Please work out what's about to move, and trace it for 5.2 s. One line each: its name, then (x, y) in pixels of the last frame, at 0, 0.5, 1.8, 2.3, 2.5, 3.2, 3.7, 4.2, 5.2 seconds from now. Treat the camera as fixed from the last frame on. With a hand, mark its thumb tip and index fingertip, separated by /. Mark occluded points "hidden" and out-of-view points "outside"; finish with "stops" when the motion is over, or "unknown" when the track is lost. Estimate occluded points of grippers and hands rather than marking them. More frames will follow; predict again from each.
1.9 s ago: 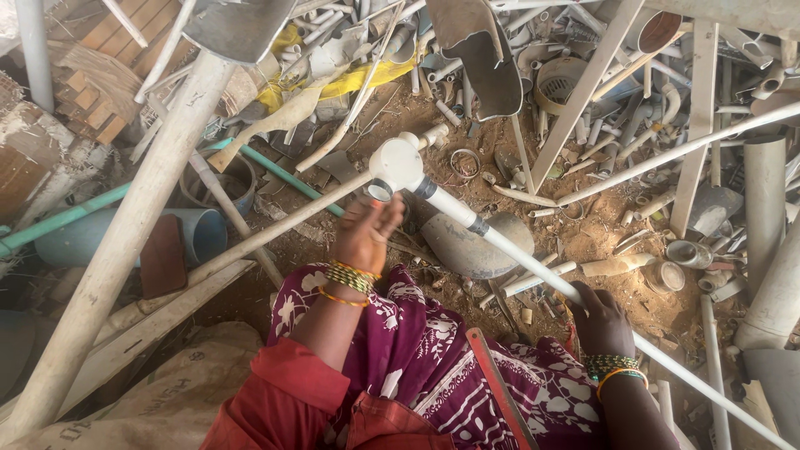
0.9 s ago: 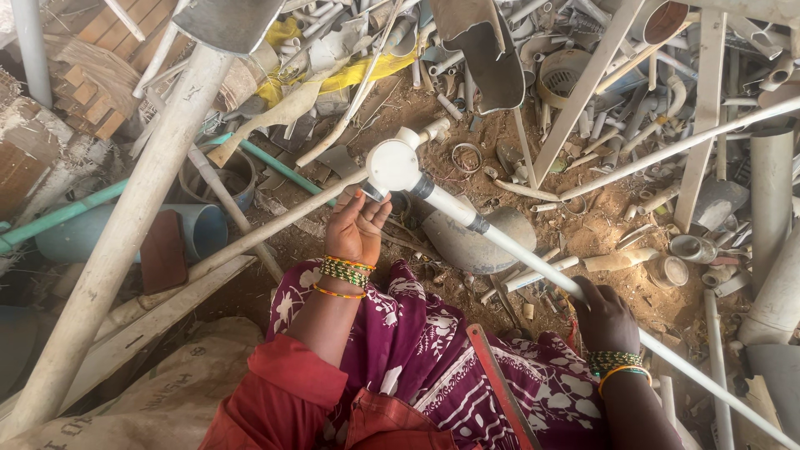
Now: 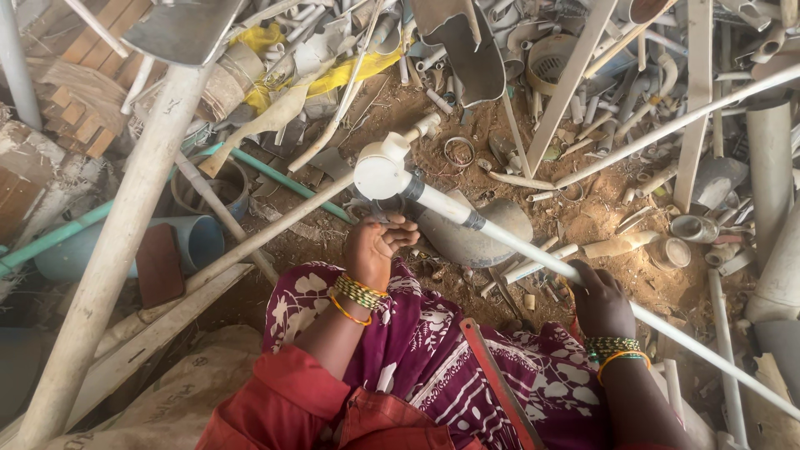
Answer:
white PVC pipe with round junction box: (561, 267) (559, 270) (552, 276) (545, 283) stops
left hand: (378, 221)/(394, 218) (367, 207)/(349, 182) (335, 199)/(330, 194) (385, 216)/(378, 181) (371, 217)/(373, 187) (380, 211)/(384, 202) (374, 220)/(378, 205) (376, 225)/(377, 222) (383, 234)/(379, 213)
right hand: (571, 282)/(572, 265) (569, 283)/(569, 266) (560, 290)/(562, 272) (552, 297)/(557, 280) (554, 295)/(554, 273) (550, 294)/(552, 274) (549, 295)/(549, 279) (542, 293)/(551, 277) (543, 289)/(549, 272)

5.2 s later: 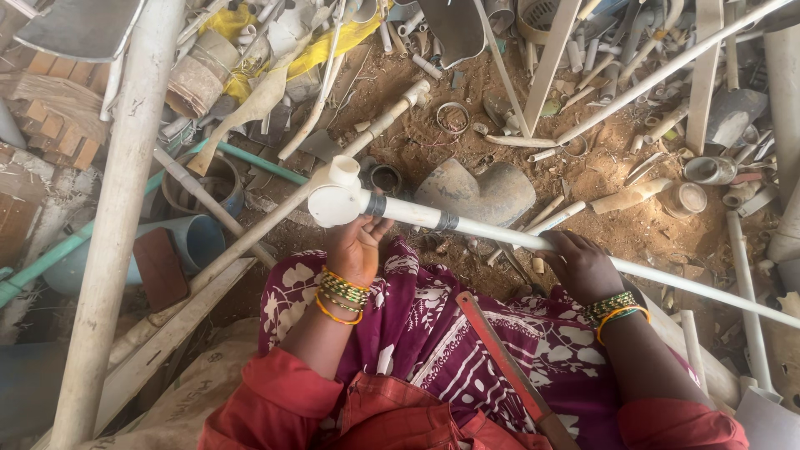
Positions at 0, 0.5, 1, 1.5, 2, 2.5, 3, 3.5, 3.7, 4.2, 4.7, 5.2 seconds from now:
white PVC pipe with round junction box: (535, 243) (537, 235) (537, 237) (540, 234) (538, 237) (536, 234) (537, 233) (534, 243) (536, 246) (550, 237) (528, 238) (456, 236)
left hand: (365, 215)/(359, 194) (361, 208)/(351, 185) (370, 210)/(360, 182) (368, 207)/(362, 200) (366, 201)/(364, 204) (364, 204)/(353, 180) (364, 200)/(358, 191) (367, 203)/(362, 189) (368, 204)/(361, 189) (368, 205)/(369, 199) (379, 211)/(373, 192) (332, 211)/(332, 209)
right hand: (538, 254)/(545, 235) (544, 248)/(549, 231) (543, 250)/(549, 233) (547, 247)/(554, 229) (544, 247)/(551, 231) (544, 245)/(552, 228) (544, 244)/(554, 229) (535, 255)/(540, 238) (539, 258)/(539, 239) (554, 244)/(565, 232) (537, 251)/(537, 233) (506, 249)/(499, 221)

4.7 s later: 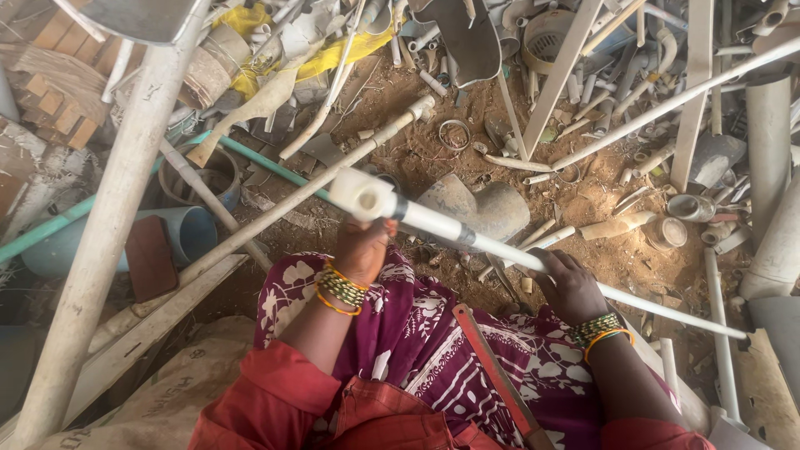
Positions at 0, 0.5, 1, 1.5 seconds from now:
white PVC pipe with round junction box: (530, 261) (458, 253) (478, 240) (502, 250)
left hand: (390, 219)/(384, 201) (336, 215)/(336, 213) (352, 214)/(348, 228) (354, 211)/(351, 223)
right hand: (536, 275)/(536, 258) (507, 270)/(504, 242) (527, 269)/(525, 238) (526, 269)/(528, 249)

